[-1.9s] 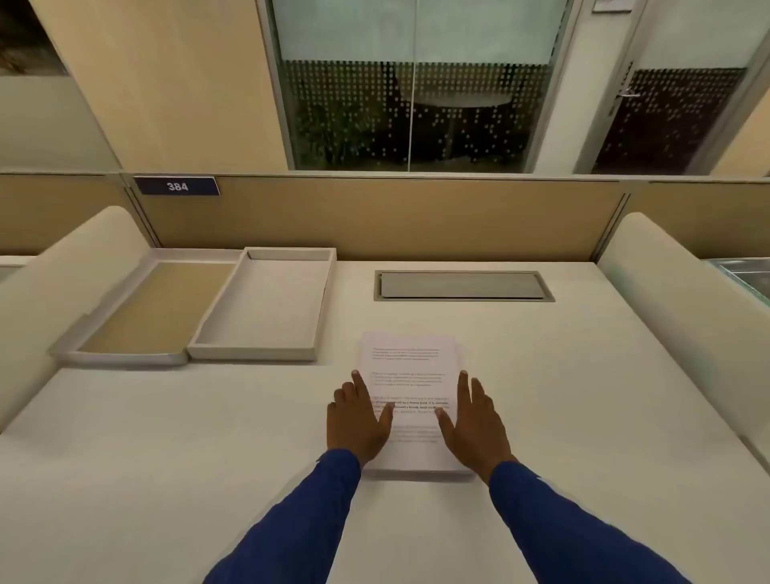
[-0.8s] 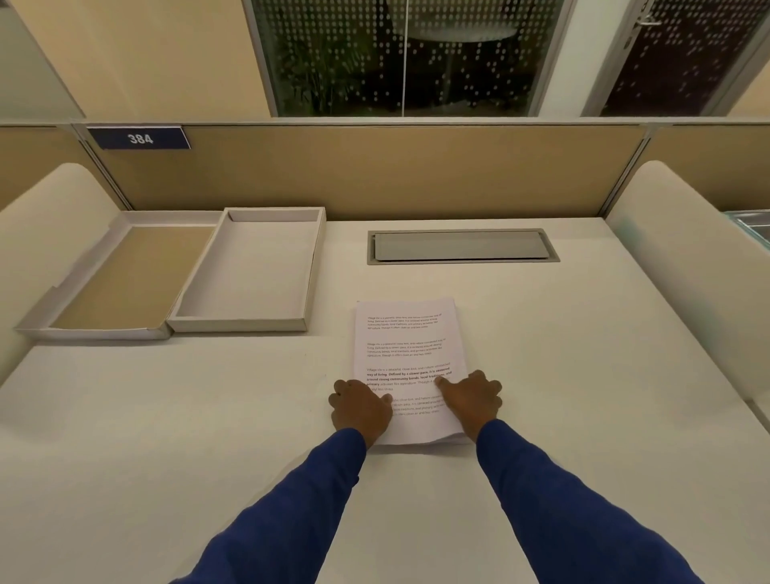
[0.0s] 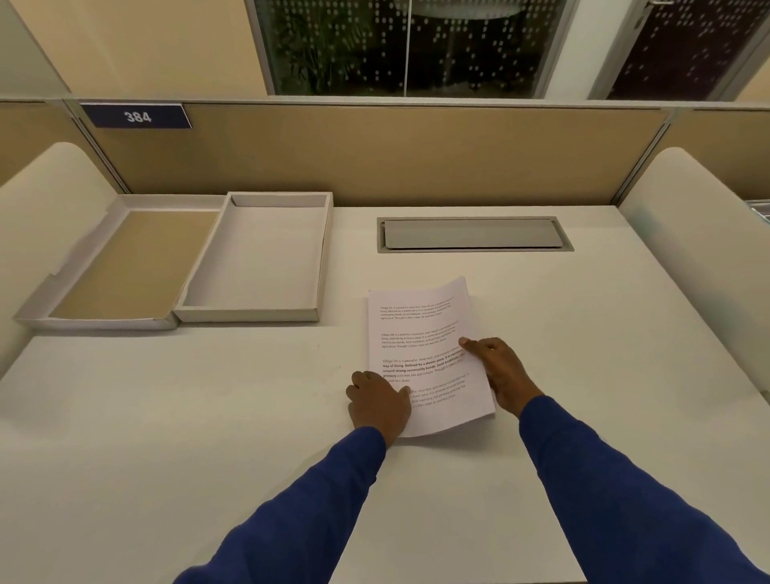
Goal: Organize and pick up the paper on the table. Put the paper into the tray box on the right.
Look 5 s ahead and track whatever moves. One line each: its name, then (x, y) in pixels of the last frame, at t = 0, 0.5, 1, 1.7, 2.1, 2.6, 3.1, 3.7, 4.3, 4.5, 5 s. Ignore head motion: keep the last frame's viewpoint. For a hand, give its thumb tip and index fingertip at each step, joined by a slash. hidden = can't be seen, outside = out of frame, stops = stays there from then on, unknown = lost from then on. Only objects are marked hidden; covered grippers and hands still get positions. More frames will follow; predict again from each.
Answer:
stack of printed white paper: (426, 359) (419, 351) (413, 336) (457, 334) (464, 327) (475, 316) (477, 317) (495, 333) (393, 283) (304, 242) (231, 227)
left hand: (405, 384)/(370, 380) (394, 369)/(362, 370) (376, 336)/(377, 318) (396, 345)/(391, 323) (410, 346)/(399, 318) (387, 241)/(411, 265) (417, 315)/(408, 294) (426, 345)/(410, 319) (353, 313)/(340, 309) (290, 272)/(277, 272) (239, 250)/(229, 251)
right hand: (459, 341)/(471, 351) (453, 344)/(450, 325) (464, 340)/(463, 317) (485, 338)/(484, 318) (488, 333)/(491, 308) (527, 236)/(506, 241) (490, 313)/(495, 294) (499, 341)/(504, 318) (423, 296)/(426, 286) (353, 258)/(355, 252) (286, 243)/(294, 244)

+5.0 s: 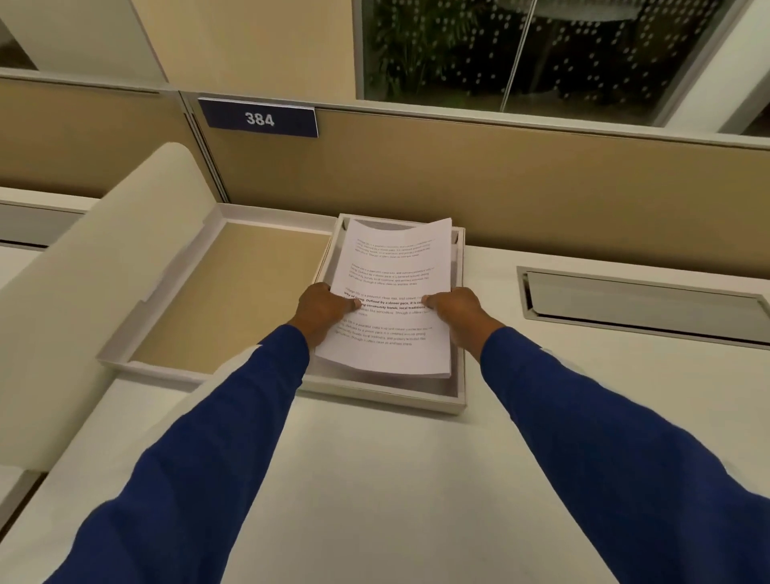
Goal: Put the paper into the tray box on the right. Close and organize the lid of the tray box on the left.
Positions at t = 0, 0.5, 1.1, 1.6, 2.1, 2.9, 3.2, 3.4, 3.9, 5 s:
stack of printed white paper: (391, 299) (379, 306) (384, 327) (384, 327) (384, 327) (384, 327) (384, 327) hidden hidden hidden
green and white tray box lid: (229, 297) (229, 297) (229, 297) (211, 280) (328, 234) (401, 305) (395, 309) (391, 324) (391, 337) (390, 338)
left hand: (363, 301)/(345, 297) (355, 314)/(337, 316) (226, 357)/(170, 382) (236, 364)/(182, 350) (297, 362)/(268, 325) (366, 404)/(362, 358) (309, 365)/(305, 357) (297, 379)/(295, 379) (295, 390)/(288, 395) (277, 418)/(287, 412)
right hand: (420, 299)/(426, 298) (421, 307)/(429, 312) (451, 348)/(467, 333) (460, 359)/(470, 340) (467, 378)/(478, 358) (491, 374)/(487, 370) (483, 384)/(485, 366) (481, 406)/(483, 386) (473, 439)/(484, 410) (422, 452)/(468, 397)

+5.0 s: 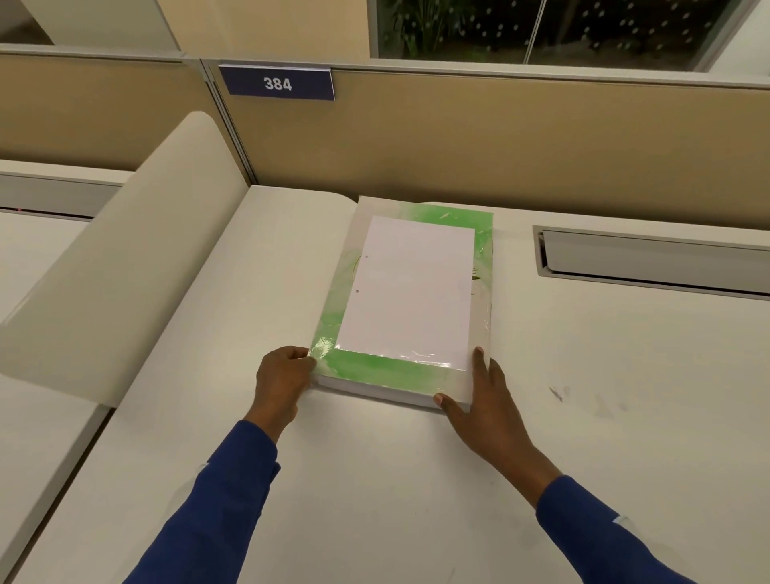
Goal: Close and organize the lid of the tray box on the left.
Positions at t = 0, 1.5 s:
green and white tray box lid: (408, 295) (412, 275)
left hand: (306, 364)/(315, 359) (390, 261)/(357, 224)
right hand: (438, 392)/(481, 346) (427, 262)/(470, 233)

